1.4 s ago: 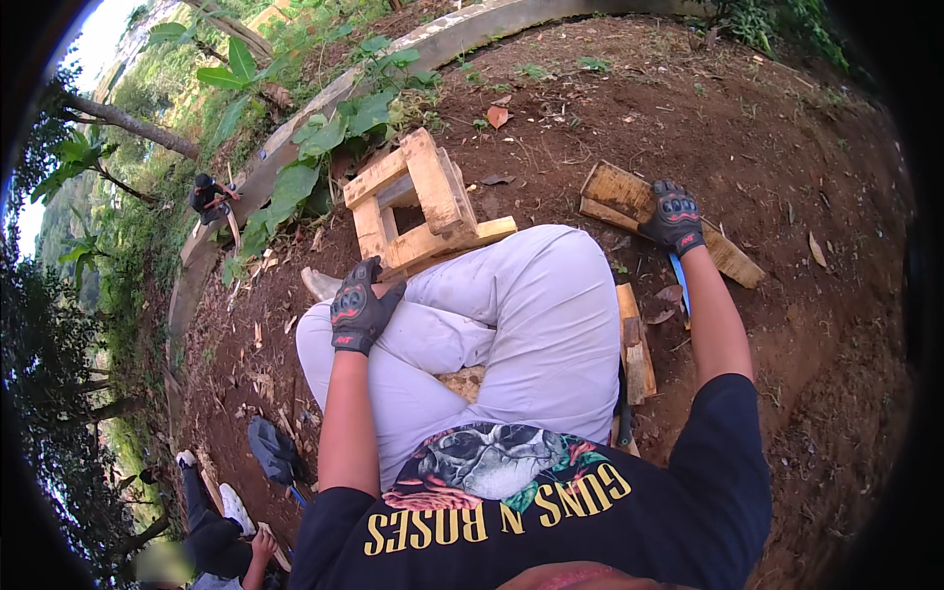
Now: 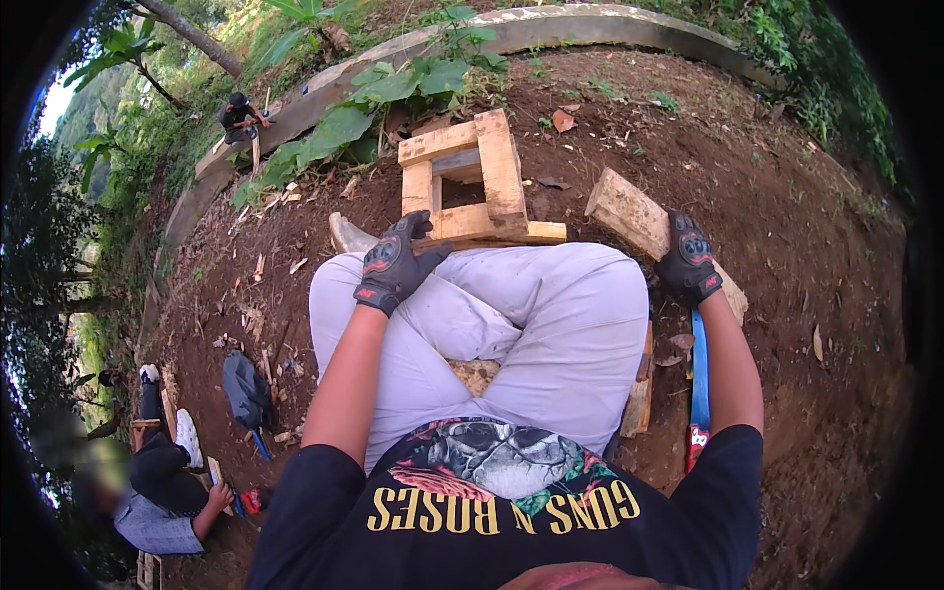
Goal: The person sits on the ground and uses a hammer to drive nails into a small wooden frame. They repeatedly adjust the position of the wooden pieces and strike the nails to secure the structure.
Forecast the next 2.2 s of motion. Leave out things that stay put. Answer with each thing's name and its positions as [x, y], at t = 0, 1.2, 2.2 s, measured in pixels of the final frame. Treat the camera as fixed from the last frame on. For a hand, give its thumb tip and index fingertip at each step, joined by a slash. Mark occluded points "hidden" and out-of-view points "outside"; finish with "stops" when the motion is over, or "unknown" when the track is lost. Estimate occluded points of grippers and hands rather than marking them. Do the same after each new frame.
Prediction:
long wooden plank: [667, 243] [617, 216] [572, 217]
left hand: [444, 241]/[423, 218] [499, 230]/[480, 192] [477, 255]/[442, 189]
right hand: [654, 259]/[668, 215] [615, 234]/[598, 193] [555, 228]/[540, 194]

